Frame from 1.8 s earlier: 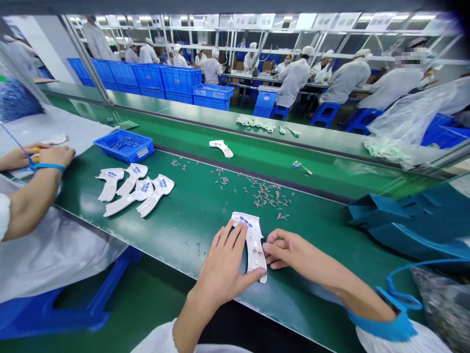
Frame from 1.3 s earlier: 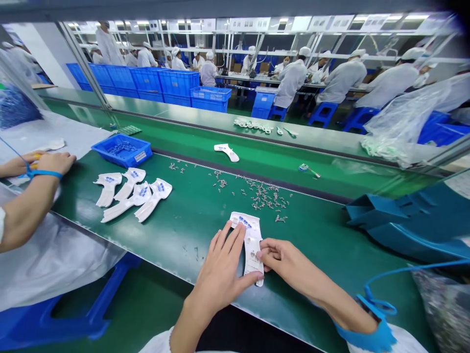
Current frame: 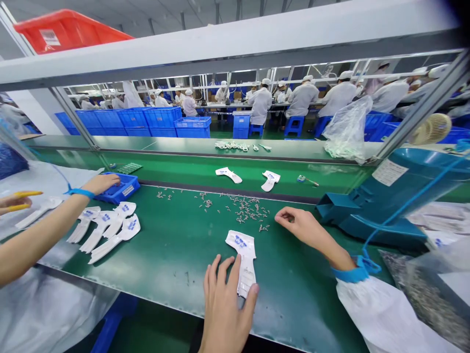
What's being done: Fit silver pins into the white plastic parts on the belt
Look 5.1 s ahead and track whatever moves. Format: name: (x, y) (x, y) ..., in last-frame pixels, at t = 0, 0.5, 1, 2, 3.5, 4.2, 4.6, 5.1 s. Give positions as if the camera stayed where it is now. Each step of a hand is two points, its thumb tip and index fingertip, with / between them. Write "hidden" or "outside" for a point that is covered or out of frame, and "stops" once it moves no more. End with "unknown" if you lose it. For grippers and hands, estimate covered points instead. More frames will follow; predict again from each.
white plastic shell with blue buttons: (245, 257) (245, 257) (241, 257) (237, 258) (236, 256) (225, 236) (277, 184) (277, 184)
white plastic shell with blue buttons: (121, 235) (121, 235) (121, 235) (121, 235) (121, 235) (121, 235) (121, 235) (172, 237)
left hand: (246, 282)/(240, 255) (258, 294)/(252, 263) (258, 294)/(252, 262) (257, 294)/(246, 259) (259, 297)/(248, 259) (244, 281)/(233, 243) (239, 276)/(235, 250) (170, 250)/(172, 242)
right hand: (277, 217)/(276, 222) (250, 267)/(254, 276) (251, 267)/(255, 270) (271, 224)/(269, 219) (252, 266)/(256, 265) (242, 243)/(241, 248) (263, 192)/(259, 192) (279, 213)/(275, 212)

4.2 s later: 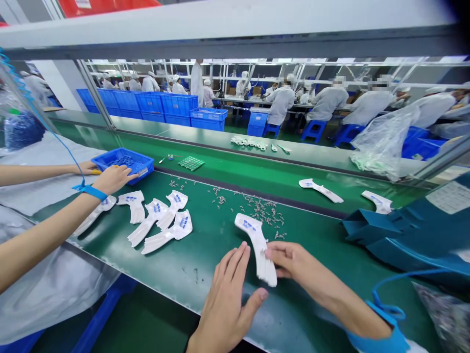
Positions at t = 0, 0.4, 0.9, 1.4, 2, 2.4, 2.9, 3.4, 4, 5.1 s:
white plastic shell with blue buttons: (258, 245) (403, 206) stops
white plastic shell with blue buttons: (173, 231) (173, 231) (182, 228) (243, 248) (242, 247) (240, 256) (241, 259) (239, 253) (234, 254) (242, 260)
left hand: (260, 290)/(251, 248) (253, 283)/(250, 254) (179, 242)/(181, 233) (254, 285)/(251, 254) (248, 272)/(251, 274) (250, 294)/(246, 259) (252, 294)/(247, 259) (249, 292)/(243, 254) (240, 279)/(240, 247) (251, 306)/(253, 269)
right hand: (263, 250)/(258, 254) (283, 197)/(278, 195) (298, 221)/(292, 220) (284, 243)/(276, 232) (253, 263)/(247, 247) (248, 266)/(237, 248) (247, 265)/(239, 255) (270, 239)/(265, 235) (288, 232)/(281, 231) (254, 277)/(256, 285)

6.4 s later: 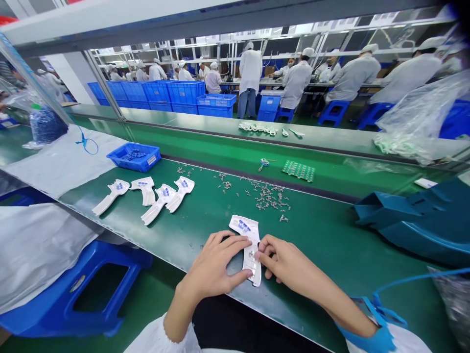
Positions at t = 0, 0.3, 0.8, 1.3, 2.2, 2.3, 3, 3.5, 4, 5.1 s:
white plastic shell with blue buttons: (250, 244) (250, 238) (243, 230) (358, 181) stops
white plastic shell with blue buttons: (181, 191) (181, 191) (181, 191) (181, 191) (203, 209) (209, 214) (260, 233) (263, 241) stops
left hand: (252, 275)/(254, 244) (248, 267)/(253, 238) (245, 261)/(249, 231) (226, 240)/(222, 213) (204, 234)/(206, 224) (213, 240)/(217, 232) (253, 263)/(260, 262) (288, 204)/(288, 201) (285, 201)/(288, 197) (277, 200)/(279, 203)
right hand: (255, 253)/(259, 257) (248, 247)/(248, 248) (243, 240)/(249, 254) (269, 166)/(266, 167) (298, 200)/(290, 197) (298, 201)/(289, 197) (302, 207)/(296, 208) (293, 198)/(287, 201) (292, 199)/(289, 201) (307, 203)/(299, 199)

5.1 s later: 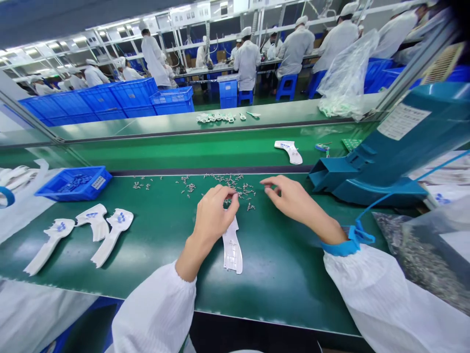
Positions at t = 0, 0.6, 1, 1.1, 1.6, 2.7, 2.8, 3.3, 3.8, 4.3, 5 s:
white plastic shell with blue buttons: (231, 241) (229, 238) (229, 236) (230, 237) (230, 235) (231, 232) (232, 234) (231, 235) (232, 233) (231, 232) (225, 224)
left hand: (234, 196)/(237, 199) (234, 242)/(230, 222) (243, 266)/(228, 232) (243, 266)/(228, 232) (244, 267)/(228, 232) (240, 262)/(228, 231) (240, 263)/(228, 232) (242, 265)/(228, 230) (243, 266)/(228, 230) (241, 265)/(227, 234) (233, 257)/(219, 225)
right hand: (266, 189)/(260, 186) (230, 225)/(234, 233) (226, 240)/(234, 250) (226, 240)/(235, 250) (232, 242)/(235, 248) (290, 208)/(291, 209) (278, 214)/(278, 215) (234, 247)/(226, 239) (235, 243)/(228, 236) (227, 237)/(235, 235) (216, 242)/(223, 239)

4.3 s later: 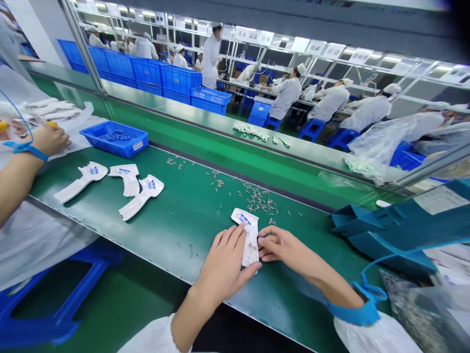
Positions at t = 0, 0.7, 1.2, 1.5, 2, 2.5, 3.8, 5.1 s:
white plastic shell with blue buttons: (249, 234) (247, 225) (289, 171) stops
white plastic shell with blue buttons: (144, 195) (144, 195) (144, 195) (147, 191) (216, 225) (246, 235) stops
left hand: (259, 266)/(252, 234) (254, 256)/(250, 223) (237, 243)/(241, 224) (149, 217)/(142, 209) (218, 260)/(225, 250) (244, 258)/(244, 235) (247, 263)/(246, 239) (247, 262)/(245, 239)
right hand: (254, 236)/(258, 238) (249, 236)/(250, 237) (289, 184)/(285, 181) (299, 215)/(295, 212) (294, 218)/(290, 220) (249, 239)/(248, 248) (249, 240)/(250, 252) (278, 209)/(252, 218)

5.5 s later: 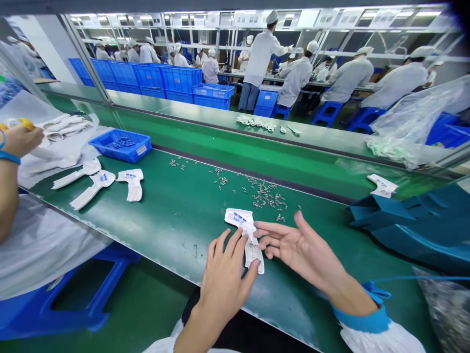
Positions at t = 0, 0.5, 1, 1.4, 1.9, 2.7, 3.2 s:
right hand: (294, 210)/(254, 227) (296, 216)/(257, 218) (268, 249)/(250, 245) (268, 252)/(249, 243) (268, 251)/(248, 246) (299, 215)/(293, 213) (266, 237)/(265, 238)

